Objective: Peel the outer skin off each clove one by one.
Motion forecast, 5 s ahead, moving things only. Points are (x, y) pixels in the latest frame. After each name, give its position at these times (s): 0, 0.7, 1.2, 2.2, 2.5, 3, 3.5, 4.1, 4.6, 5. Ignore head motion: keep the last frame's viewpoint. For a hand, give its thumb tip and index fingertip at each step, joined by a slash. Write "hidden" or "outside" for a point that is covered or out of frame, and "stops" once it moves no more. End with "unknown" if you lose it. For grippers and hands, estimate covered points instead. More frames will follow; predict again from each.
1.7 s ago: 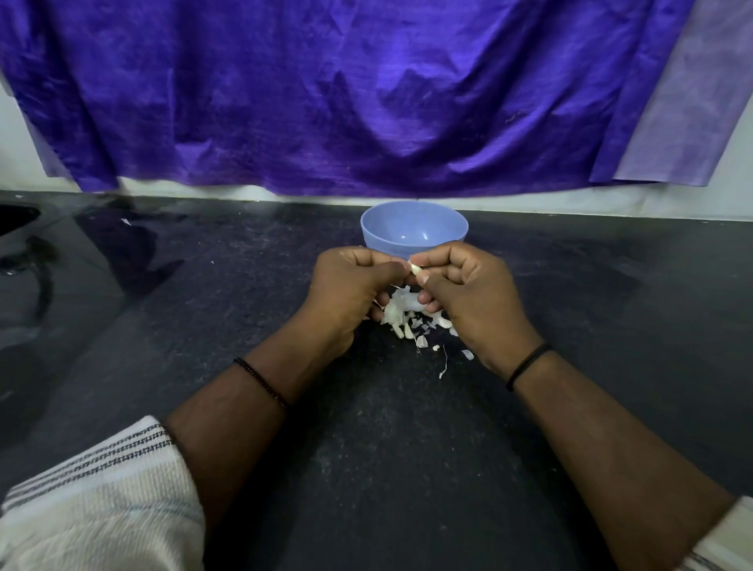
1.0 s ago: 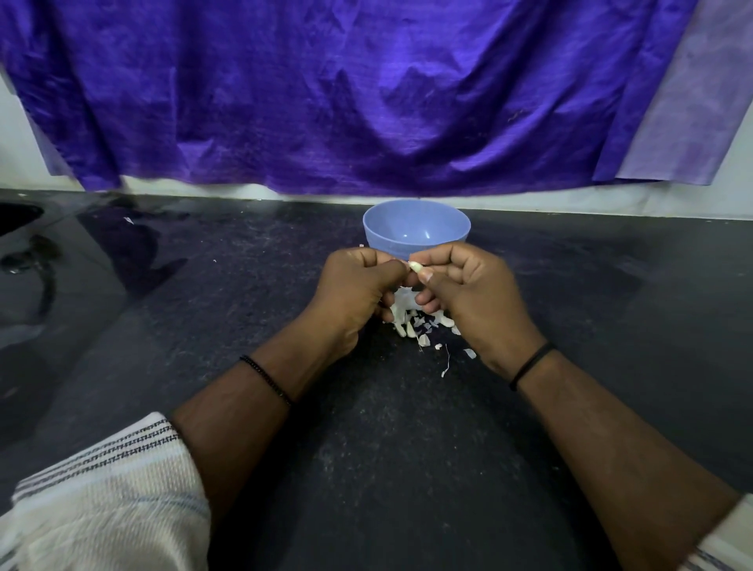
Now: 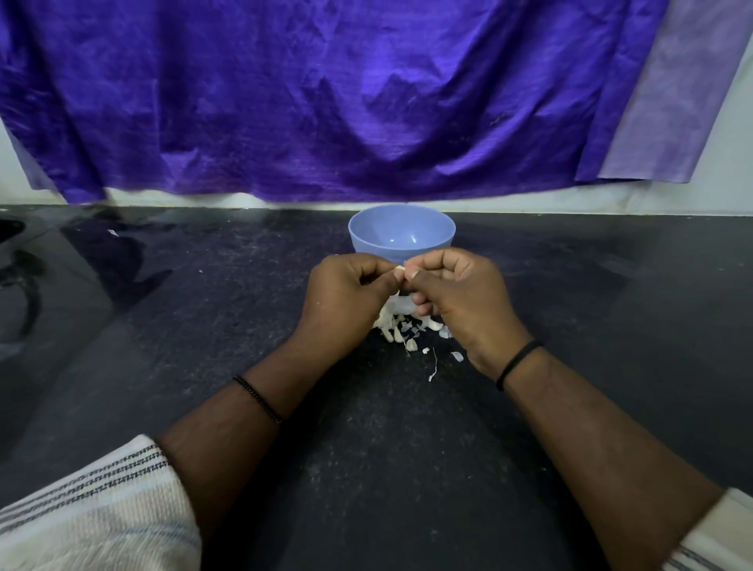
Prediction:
left hand: (400, 270)/(407, 275) (396, 272)/(398, 274) (401, 275)/(401, 277) (393, 274)/(398, 278) (395, 277)/(398, 279) (394, 278)/(401, 283) (394, 281)/(399, 285) (390, 279)/(395, 284) (401, 272)/(408, 256) (400, 268)/(404, 263)
right hand: (408, 270)/(406, 271) (404, 279)/(407, 285) (411, 281)/(411, 286) (406, 278)/(407, 283) (404, 276)/(409, 284) (405, 276)/(407, 278) (411, 286)/(404, 274) (404, 283)/(406, 278) (411, 265)/(405, 271) (409, 263)/(412, 251)

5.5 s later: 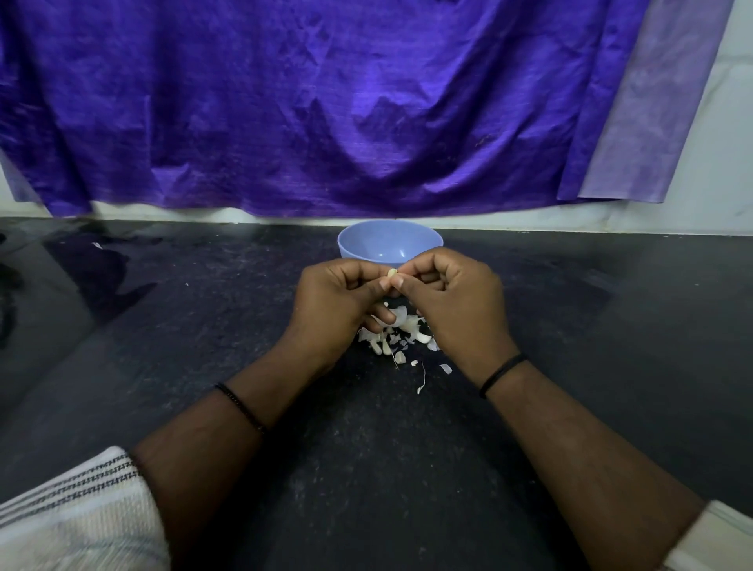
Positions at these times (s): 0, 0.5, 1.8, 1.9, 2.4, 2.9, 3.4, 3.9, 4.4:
small garlic clove: (392, 274) (381, 262) (400, 283) (401, 281) (399, 275) (395, 282) (393, 287) (392, 283) (395, 278)
left hand: (389, 281)/(397, 277) (378, 271)/(384, 274) (394, 287)/(401, 293) (398, 290)/(400, 289) (387, 279)/(394, 283) (382, 282)/(385, 289) (381, 288)/(379, 298) stops

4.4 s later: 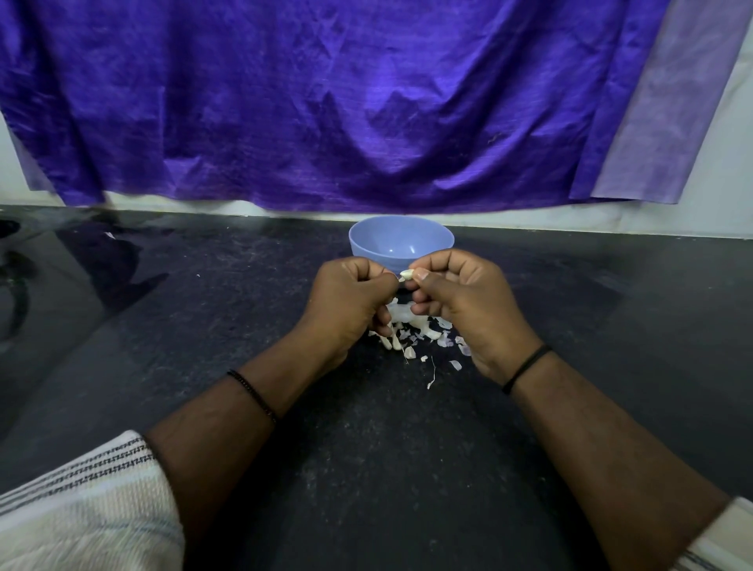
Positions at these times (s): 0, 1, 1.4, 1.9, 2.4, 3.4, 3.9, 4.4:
left hand: (390, 285)/(394, 291) (394, 273)/(396, 267) (401, 275)/(405, 267) (400, 281)/(404, 281) (399, 279)/(400, 285) (396, 282)/(397, 289) (402, 284)/(403, 288) (400, 288)/(400, 294)

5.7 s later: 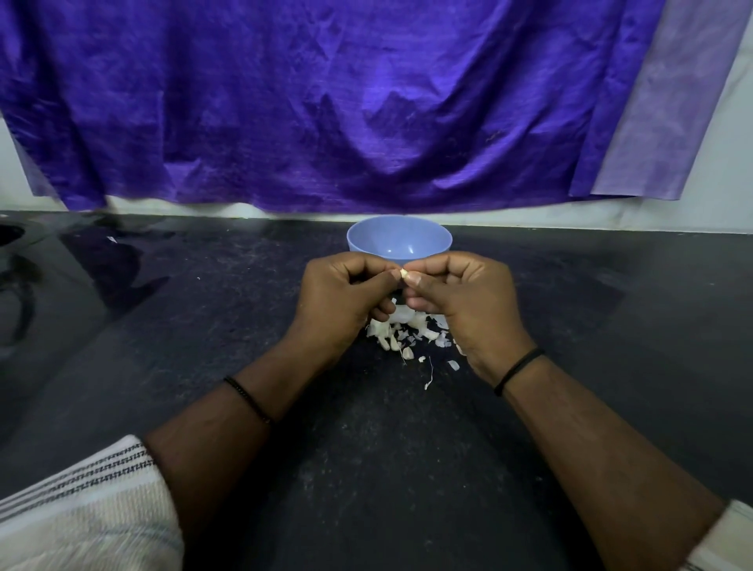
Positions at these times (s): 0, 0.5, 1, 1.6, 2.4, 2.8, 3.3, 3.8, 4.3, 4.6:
left hand: (393, 275)/(397, 275) (394, 285)/(399, 286) (395, 279)/(397, 284) (392, 278)/(393, 285) (384, 278)/(391, 283) (380, 276)/(376, 302) (400, 281)/(413, 280) (399, 285)/(394, 308) (397, 285)/(402, 298) (394, 283)/(398, 297)
right hand: (406, 277)/(407, 270) (408, 287)/(404, 278) (409, 281)/(406, 277) (405, 278)/(400, 274) (420, 270)/(414, 263) (419, 269)/(414, 261) (415, 270)/(412, 262) (413, 279)/(408, 272) stops

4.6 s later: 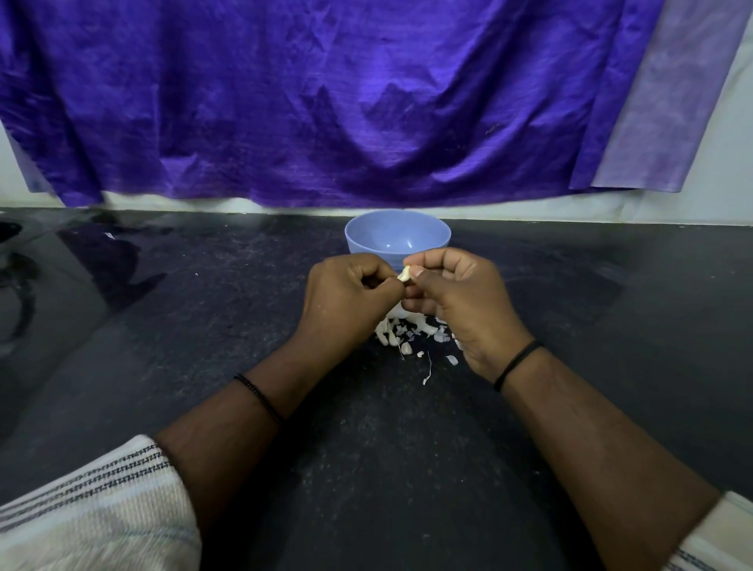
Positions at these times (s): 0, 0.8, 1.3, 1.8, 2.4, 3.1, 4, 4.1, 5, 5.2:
left hand: (392, 278)/(396, 292) (386, 277)/(390, 289) (381, 282)/(379, 300) (395, 274)/(397, 282) (389, 278)/(392, 284) (391, 268)/(385, 296) (397, 283)/(401, 292) (397, 284)/(399, 294) (390, 278)/(393, 288) (396, 276)/(399, 284)

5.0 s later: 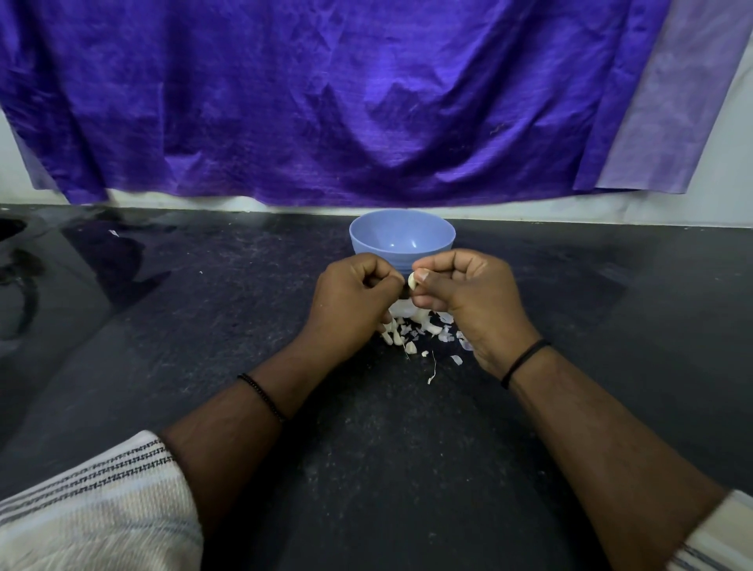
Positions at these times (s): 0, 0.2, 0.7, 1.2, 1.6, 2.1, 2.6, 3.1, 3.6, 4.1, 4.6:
left hand: (395, 278)/(398, 288) (402, 276)/(405, 284) (399, 286)/(404, 291) (399, 285)/(404, 292) (402, 278)/(407, 284) (395, 270)/(400, 275) (402, 281)/(405, 272) (408, 282)/(414, 275) (410, 290)/(419, 278) (404, 283)/(412, 252) (405, 277)/(406, 265)
right hand: (418, 277)/(416, 271) (414, 280)/(412, 272) (410, 287)/(413, 280) (413, 288)/(412, 278) (418, 276)/(421, 261) (413, 276)/(409, 273) (415, 274)/(411, 277) (416, 277)/(415, 281) (422, 287)/(426, 292) (420, 277)/(418, 283) (422, 276)/(417, 278)

